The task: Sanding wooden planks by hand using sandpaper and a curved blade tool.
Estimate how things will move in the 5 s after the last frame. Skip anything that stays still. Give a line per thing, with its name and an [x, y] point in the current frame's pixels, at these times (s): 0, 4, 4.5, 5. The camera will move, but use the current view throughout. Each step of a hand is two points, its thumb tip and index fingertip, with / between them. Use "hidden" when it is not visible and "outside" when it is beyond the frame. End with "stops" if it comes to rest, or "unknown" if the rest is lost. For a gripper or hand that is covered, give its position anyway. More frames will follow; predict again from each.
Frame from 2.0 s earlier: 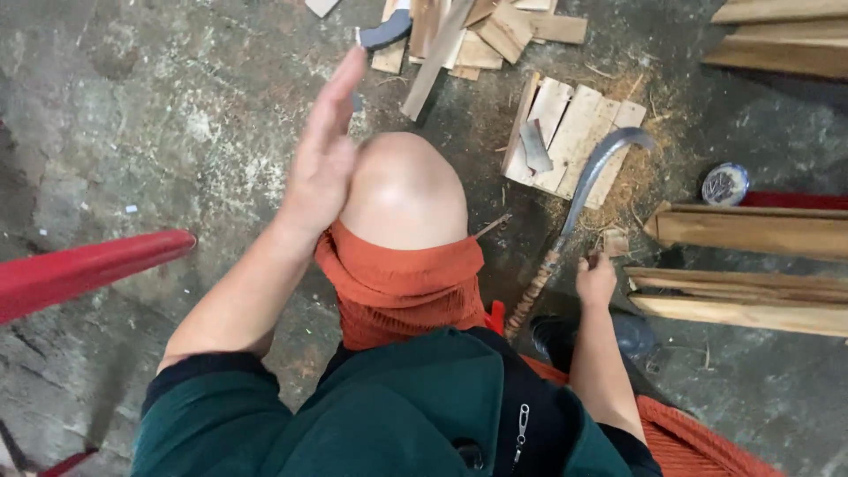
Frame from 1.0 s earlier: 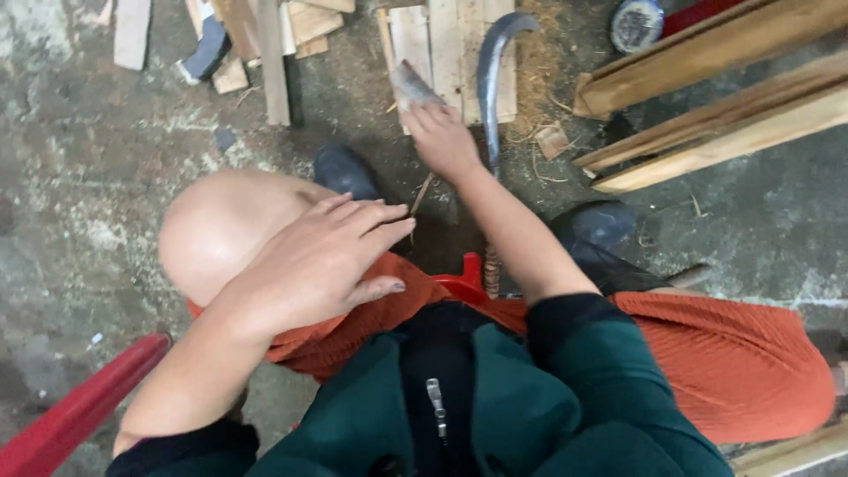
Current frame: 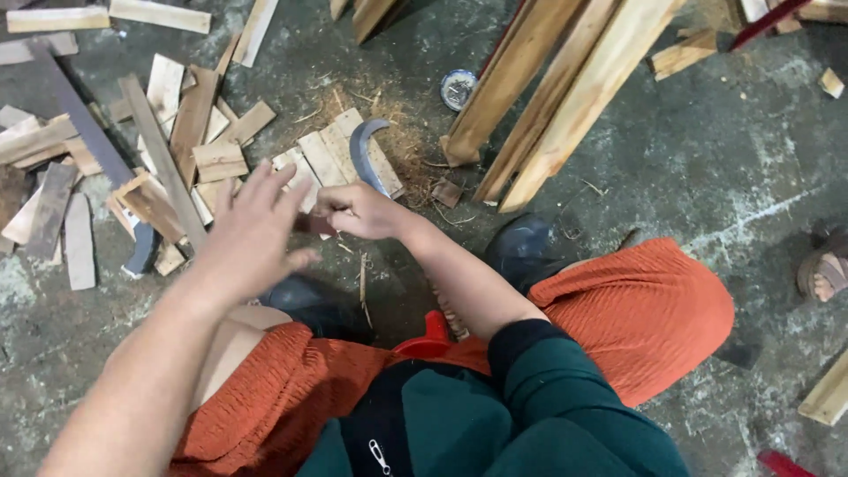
piece of sandpaper, red-brown with grey back: [315, 223] [293, 165] [294, 171] [295, 175]
long pale wooden plank: [594, 95] [594, 95] [573, 124] [568, 132]
left hand: [318, 266]/[310, 198] [301, 198]/[301, 177] [299, 206]/[301, 180] [301, 210]/[302, 182]

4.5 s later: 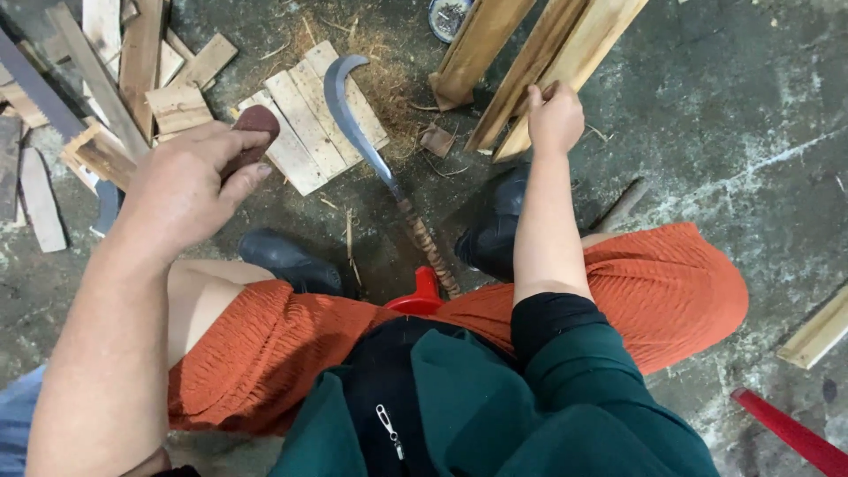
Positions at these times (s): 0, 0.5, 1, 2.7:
long pale wooden plank: [583, 56] [577, 67] [573, 72] [224, 88]
right hand: [534, 87]/[546, 102] [546, 90]/[546, 97] [546, 108]/[544, 111] [259, 147]/[252, 62]

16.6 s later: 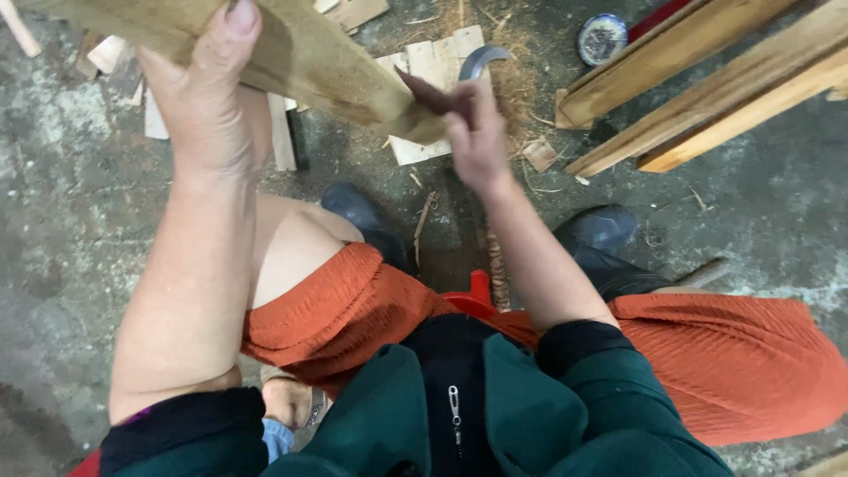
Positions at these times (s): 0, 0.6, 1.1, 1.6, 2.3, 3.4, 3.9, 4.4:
piece of sandpaper, red-brown with grey back: [427, 93] [399, 72] [400, 72] [546, 155] hidden [582, 199] stops
long pale wooden plank: [272, 50] [303, 75] [309, 71] [314, 67] [289, 37] [721, 115] [672, 151] [672, 151]
right hand: [454, 117]/[450, 100] [424, 136]/[406, 82] [434, 126]/[403, 82] [565, 160]/[564, 142] [580, 163]/[623, 139] [785, 63]/[828, 86] unknown

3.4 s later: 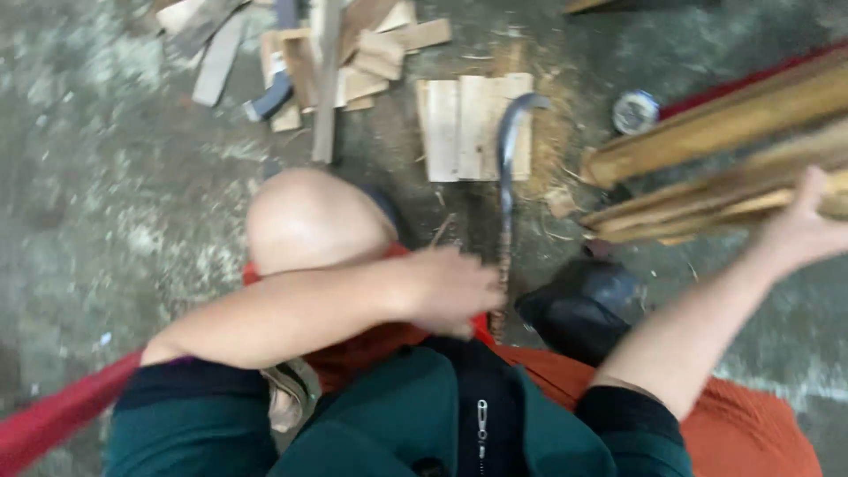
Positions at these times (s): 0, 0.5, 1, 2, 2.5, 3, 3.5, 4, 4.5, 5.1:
long pale wooden plank: [749, 201] [697, 224] stops
left hand: [474, 326]/[486, 300] [515, 332]/[515, 331] [522, 339]/[523, 343] [505, 330]/[512, 334] [530, 335]/[532, 318] [506, 330]/[515, 312] [507, 332]/[512, 318] [510, 343]/[519, 328] [515, 356]/[522, 335] [506, 356]/[518, 325]

